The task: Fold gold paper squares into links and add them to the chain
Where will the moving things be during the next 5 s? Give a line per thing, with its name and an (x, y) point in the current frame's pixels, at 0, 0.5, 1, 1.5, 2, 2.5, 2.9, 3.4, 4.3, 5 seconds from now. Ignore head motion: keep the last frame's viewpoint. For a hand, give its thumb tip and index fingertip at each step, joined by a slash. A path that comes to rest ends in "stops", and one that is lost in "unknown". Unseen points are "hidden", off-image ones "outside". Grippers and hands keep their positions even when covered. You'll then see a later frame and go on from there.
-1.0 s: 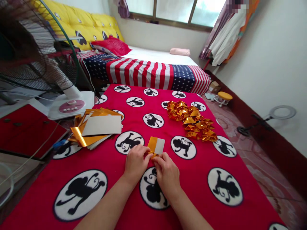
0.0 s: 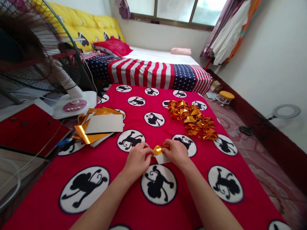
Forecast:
folded gold foil paper: (161, 154) (155, 155) (151, 155) (150, 156) (149, 154) (149, 146) stops
left hand: (150, 154)/(155, 154) (147, 149)/(149, 144) (146, 150)/(151, 151) (147, 159)/(152, 161) (148, 164)/(147, 166) (145, 153)/(146, 154) (145, 152)/(144, 155) (145, 151)/(143, 155) (146, 151)/(149, 150) (139, 150)/(145, 150)
right hand: (164, 149)/(164, 147) (156, 152)/(157, 150) (160, 152)/(154, 149) (156, 161)/(152, 161) (153, 161)/(155, 163) (152, 153)/(152, 156) (151, 150)/(153, 154) (151, 150)/(153, 153) (153, 150)/(152, 151) (153, 148)/(149, 152)

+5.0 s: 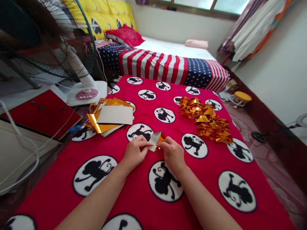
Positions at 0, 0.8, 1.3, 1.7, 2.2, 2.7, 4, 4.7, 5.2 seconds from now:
left hand: (148, 145)/(154, 146) (151, 145)/(154, 147) (155, 150)/(156, 150) (155, 148)/(155, 148) (154, 145)/(153, 148) (154, 146)/(155, 146) (144, 142)/(147, 143) (148, 144)/(152, 137) (148, 144)/(153, 144)

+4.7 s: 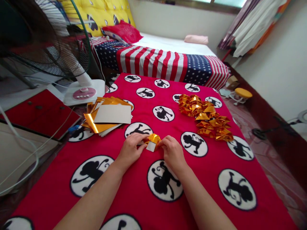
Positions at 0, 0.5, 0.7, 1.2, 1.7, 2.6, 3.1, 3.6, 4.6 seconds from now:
left hand: (147, 144)/(151, 136) (147, 144)/(152, 143) (146, 146)/(153, 144) (146, 147)/(152, 145) (146, 145)/(151, 145) (148, 140)/(150, 141) (148, 136)/(148, 138) (149, 136)/(147, 138) (149, 139)/(150, 135)
right hand: (164, 145)/(159, 147) (163, 145)/(158, 146) (162, 147)/(157, 147) (162, 147)/(157, 148) (160, 148)/(157, 148) (161, 142)/(159, 144) (161, 140)/(159, 141) stops

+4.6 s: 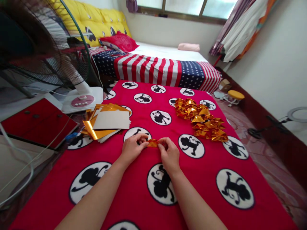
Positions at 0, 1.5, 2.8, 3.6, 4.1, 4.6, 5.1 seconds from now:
left hand: (147, 143)/(148, 139) (153, 146)/(153, 147) (149, 140)/(149, 139) (153, 145)/(155, 142) (155, 151)/(157, 141) (152, 145)/(154, 142) (152, 145)/(154, 141)
right hand: (160, 144)/(159, 143) (156, 145)/(156, 148) (160, 142)/(162, 153) (161, 142)/(166, 153) (163, 140)/(167, 153) (159, 143)/(158, 142) (158, 144)/(156, 145)

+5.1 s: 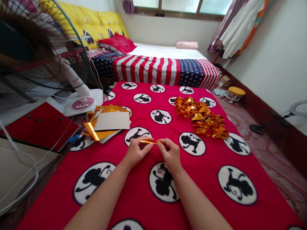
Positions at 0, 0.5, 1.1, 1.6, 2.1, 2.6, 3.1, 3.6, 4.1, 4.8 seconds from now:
left hand: (153, 144)/(154, 140) (152, 142)/(154, 136) (152, 142)/(152, 139) (150, 141)/(153, 138) (144, 135)/(151, 138) (149, 139)/(148, 138) (149, 138)/(149, 139) (150, 140)/(149, 137) (149, 140)/(147, 138) (143, 139)/(144, 137)
right hand: (158, 143)/(156, 144) (161, 141)/(159, 146) (160, 142)/(159, 142) (160, 142)/(158, 143) (161, 141)/(161, 142) (162, 141)/(163, 142) (162, 140)/(162, 141) (160, 142)/(160, 141) (158, 144)/(158, 143) (154, 147)/(154, 145)

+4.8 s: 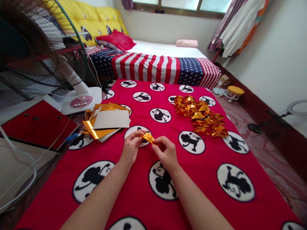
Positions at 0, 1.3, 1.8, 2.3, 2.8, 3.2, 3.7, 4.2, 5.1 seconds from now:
folded gold foil paper: (149, 138) (153, 142) stops
left hand: (143, 138)/(143, 135) (148, 141)/(149, 140) (146, 140)/(146, 145) (150, 139)/(147, 145) (151, 139)/(148, 147) (150, 138)/(147, 145) (149, 137)/(146, 145) (150, 139)/(147, 146) (151, 138)/(146, 147)
right hand: (154, 145)/(154, 144) (161, 143)/(157, 142) (162, 142)/(158, 140) (162, 141)/(158, 140) (162, 141)/(158, 143) (162, 141)/(158, 144) (161, 143)/(160, 146) (162, 141)/(161, 149) (161, 141)/(163, 151)

